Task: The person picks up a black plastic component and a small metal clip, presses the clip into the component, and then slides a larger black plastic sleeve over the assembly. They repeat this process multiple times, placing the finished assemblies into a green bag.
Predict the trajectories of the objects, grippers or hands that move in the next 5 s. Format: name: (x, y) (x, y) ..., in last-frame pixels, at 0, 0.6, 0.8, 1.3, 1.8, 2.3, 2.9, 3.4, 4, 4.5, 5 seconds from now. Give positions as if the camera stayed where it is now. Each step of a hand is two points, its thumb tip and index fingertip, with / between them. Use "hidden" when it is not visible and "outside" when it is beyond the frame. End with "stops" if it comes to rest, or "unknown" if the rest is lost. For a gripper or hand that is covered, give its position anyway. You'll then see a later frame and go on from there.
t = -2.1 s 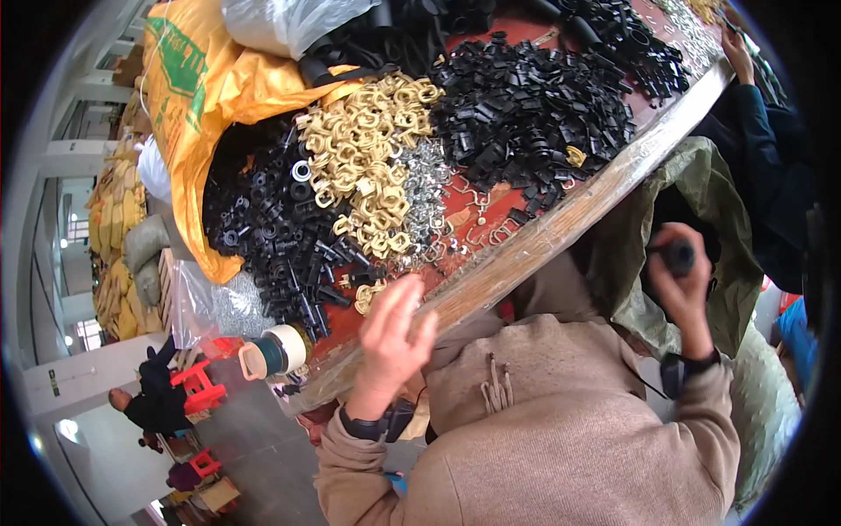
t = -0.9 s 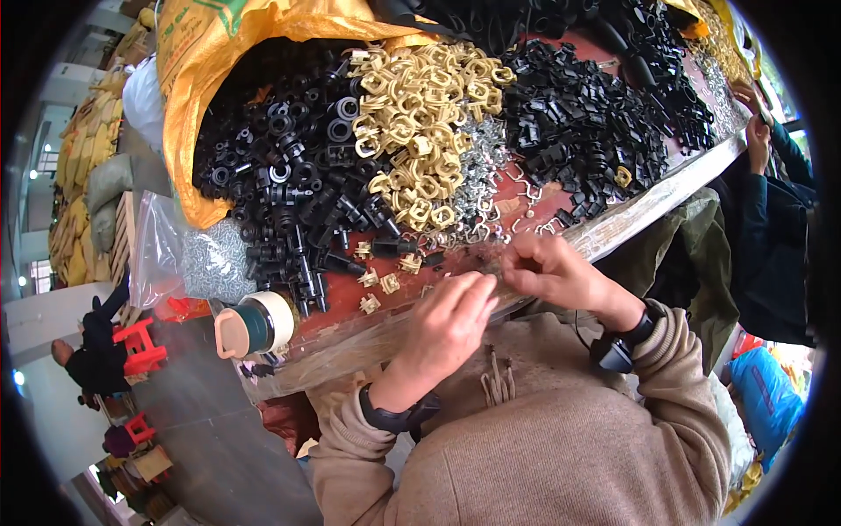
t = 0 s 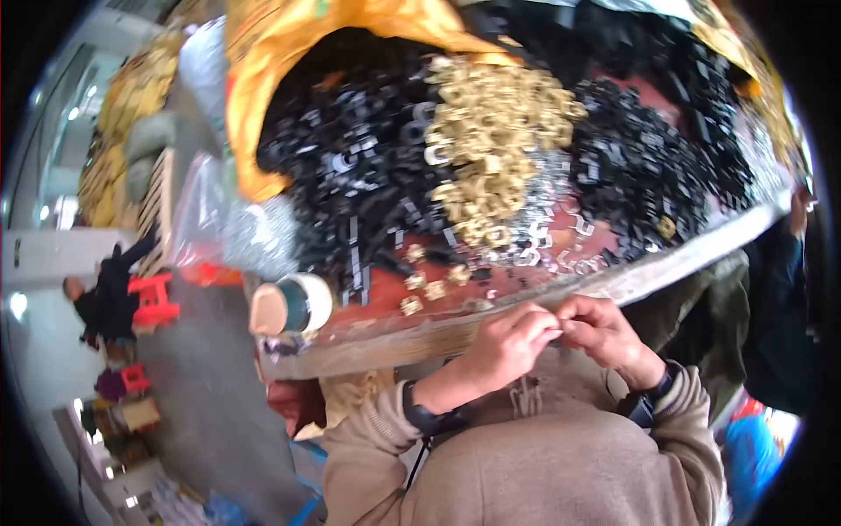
black plastic component with stem: hidden hidden hidden hidden hidden (591, 188) (582, 235) (569, 279) (582, 286) (587, 297) (563, 282)
small metal spring clip: (569, 315) (570, 299) hidden hidden hidden hidden hidden (585, 283) hidden hidden hidden
left hand: (556, 328)/(554, 323) (562, 302)/(554, 291) (501, 306)/(472, 266) (490, 316)/(461, 262) (604, 227)/(626, 200) (587, 202)/(598, 180) (594, 212)/(605, 178) (563, 287)/(574, 268) (572, 295)/(582, 284) (581, 315)/(586, 305) (549, 287)/(562, 281)
right hand: (566, 325)/(562, 327) (580, 306)/(584, 302) (592, 291)/(595, 288) (592, 288)/(595, 285) (590, 289)/(595, 285) (588, 291)/(592, 288) (594, 287)/(598, 284) (597, 282)/(590, 287) (589, 305)/(595, 299) (590, 326)/(597, 318) (590, 245)/(592, 236)

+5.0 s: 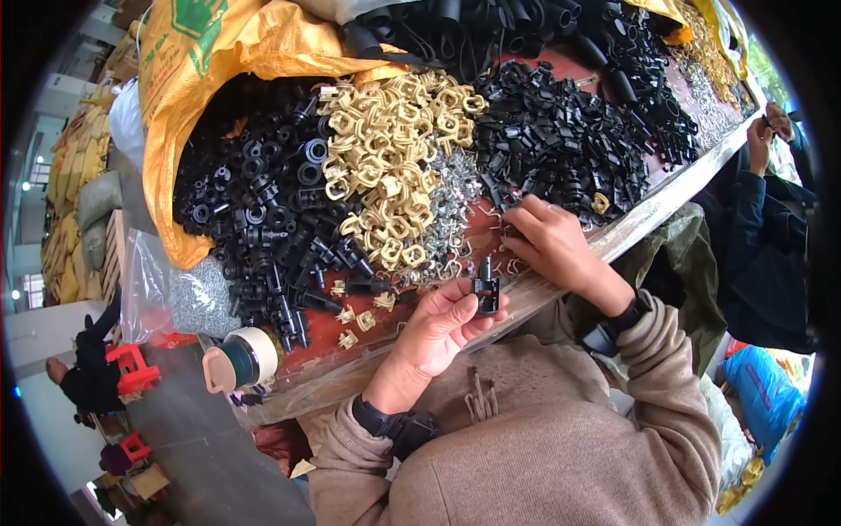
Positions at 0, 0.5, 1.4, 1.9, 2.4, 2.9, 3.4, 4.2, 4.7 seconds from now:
black plastic component with stem: (486, 288) (484, 288) (481, 282) (487, 290) (485, 292) (483, 293) (469, 282) (435, 279) (422, 266)
left hand: (471, 298)/(487, 286) (471, 303)/(480, 287) (472, 302)/(477, 285) (476, 307)/(486, 289) (477, 302)/(487, 292) (471, 299)/(483, 286) (454, 293)/(472, 280) (423, 285)/(441, 269) (406, 274)/(428, 258)
right hand: (513, 241)/(512, 231) (513, 309)/(504, 286) (493, 328)/(486, 293) (508, 338)/(497, 306) (494, 333)/(487, 291) (507, 336)/(494, 292) (513, 216)/(511, 206) (473, 247)/(475, 233) (473, 248)/(477, 235)

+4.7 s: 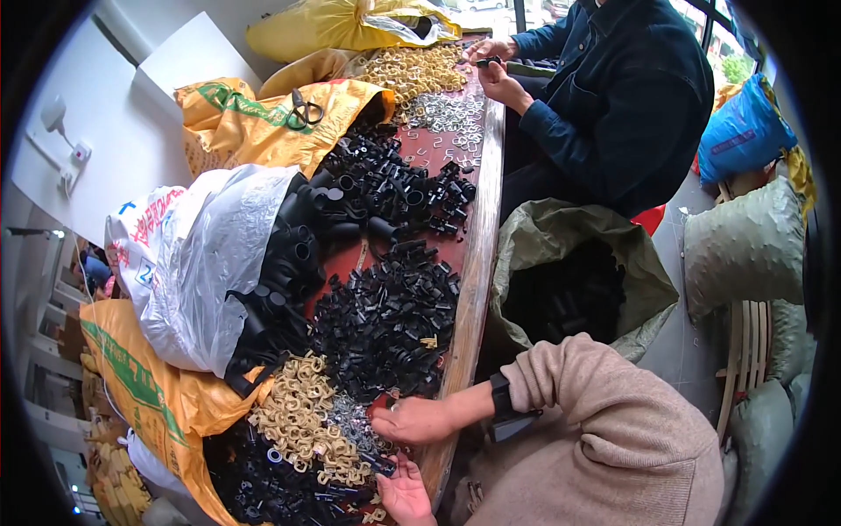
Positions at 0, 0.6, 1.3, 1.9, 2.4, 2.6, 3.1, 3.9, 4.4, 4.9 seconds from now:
black plastic component with stem: (381, 464) (392, 467) (405, 460) (407, 454) (406, 460) (405, 460) (407, 456) (408, 455) (410, 453) (419, 447)
U-shaped metal clip: hidden hidden (427, 451) (413, 443) hidden hidden hidden hidden hidden (416, 413)
left hand: (375, 476)/(382, 456) (387, 477)/(389, 454) (398, 475)/(400, 452) (401, 470)/(402, 453) (397, 472)/(401, 451) (399, 471)/(403, 452) (402, 466)/(400, 452) (404, 465)/(403, 450) (407, 464)/(407, 451) (414, 459)/(418, 445)
right hand: (392, 436)/(388, 427) (415, 461)/(410, 450) (423, 445)/(430, 443) (421, 446)/(424, 442) (418, 453)/(423, 448) (419, 447)/(426, 442) (421, 444)/(429, 438) (422, 439)/(428, 433) (419, 435)/(427, 435) (420, 404)/(428, 407)

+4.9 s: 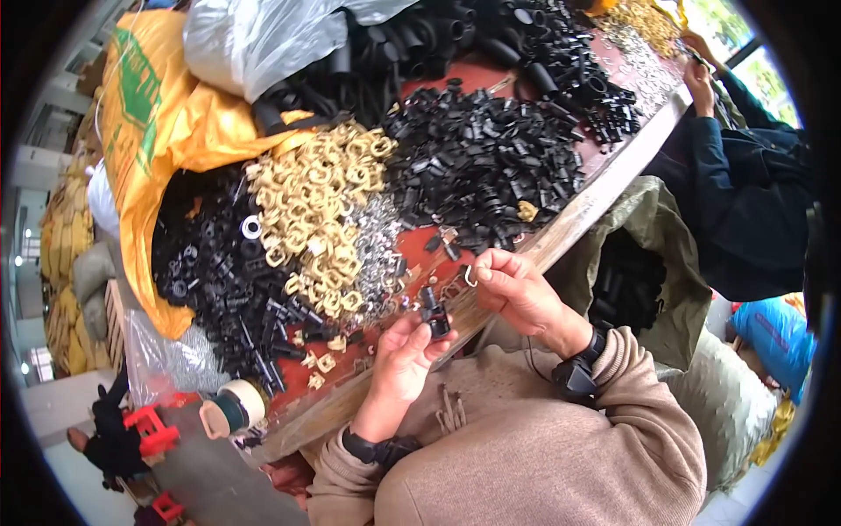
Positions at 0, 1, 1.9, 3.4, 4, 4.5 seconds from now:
black plastic component with stem: (434, 314) (434, 325) (430, 322) (457, 247) (464, 244) (465, 239)
U-shaped metal clip: (469, 276) (468, 291) (513, 230) (480, 246) stops
left hand: (421, 326)/(431, 311) (427, 336)/(439, 321) (416, 333)/(427, 317) (445, 260)/(454, 247) (453, 255)/(463, 244) (455, 254)/(463, 242)
right hand: (484, 270)/(486, 278) (479, 283)/(482, 293) (524, 225)/(524, 236) (487, 241)/(488, 241) (490, 241)/(492, 238) (487, 237)/(492, 235)

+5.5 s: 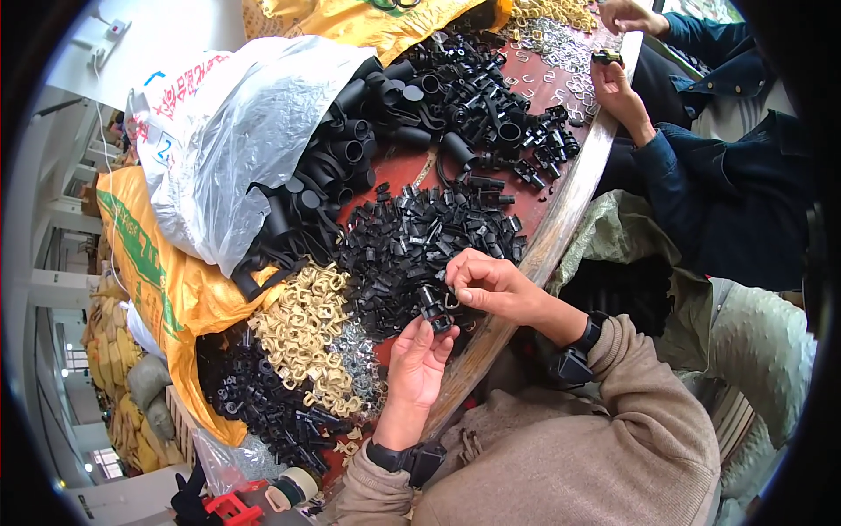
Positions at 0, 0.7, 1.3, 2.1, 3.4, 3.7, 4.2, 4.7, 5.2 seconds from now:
black plastic component with stem: (435, 312) (442, 302) (444, 311) (433, 342) (428, 351) (428, 351) (429, 353) (430, 354) (435, 348)
left hand: (423, 326)/(432, 312) (431, 316)/(442, 304) (437, 322)/(446, 306) (430, 353)/(434, 337) (436, 363)/(429, 352) (429, 365)/(423, 354) (429, 373)/(420, 363) (438, 364)/(427, 353) (443, 363)/(429, 350)
right hand: (460, 295)/(465, 295) (454, 307)/(460, 300) (467, 321)/(465, 310) (460, 327)/(456, 298) (460, 306)/(460, 296) (459, 310)/(459, 299) (473, 310)/(472, 300) (474, 298)/(473, 290) (489, 276)/(490, 273)

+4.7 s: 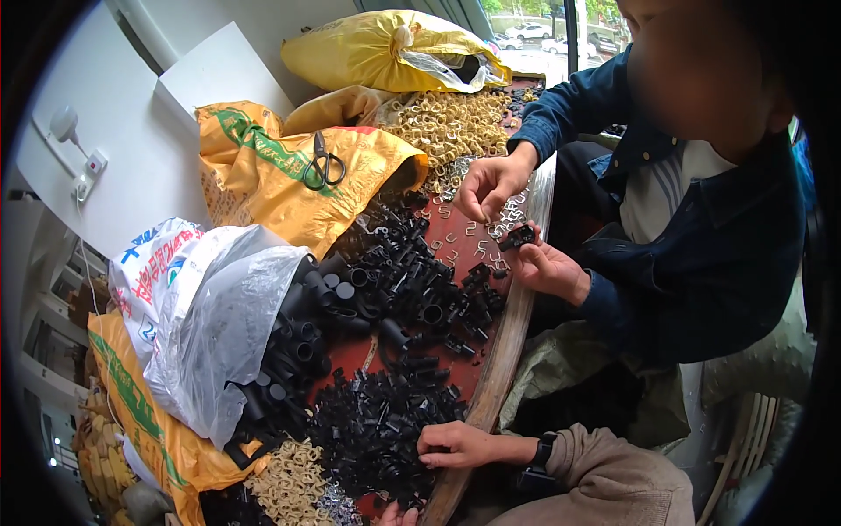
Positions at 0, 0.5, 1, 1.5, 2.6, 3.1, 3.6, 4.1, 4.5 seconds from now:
right hand: (426, 459)/(426, 453) (436, 441)/(437, 437) (433, 440)/(435, 433) (433, 443)/(435, 436) (454, 364)/(453, 315) (442, 394)/(434, 353) (468, 332)/(476, 275) (435, 418)/(424, 379) (437, 420)/(423, 392)

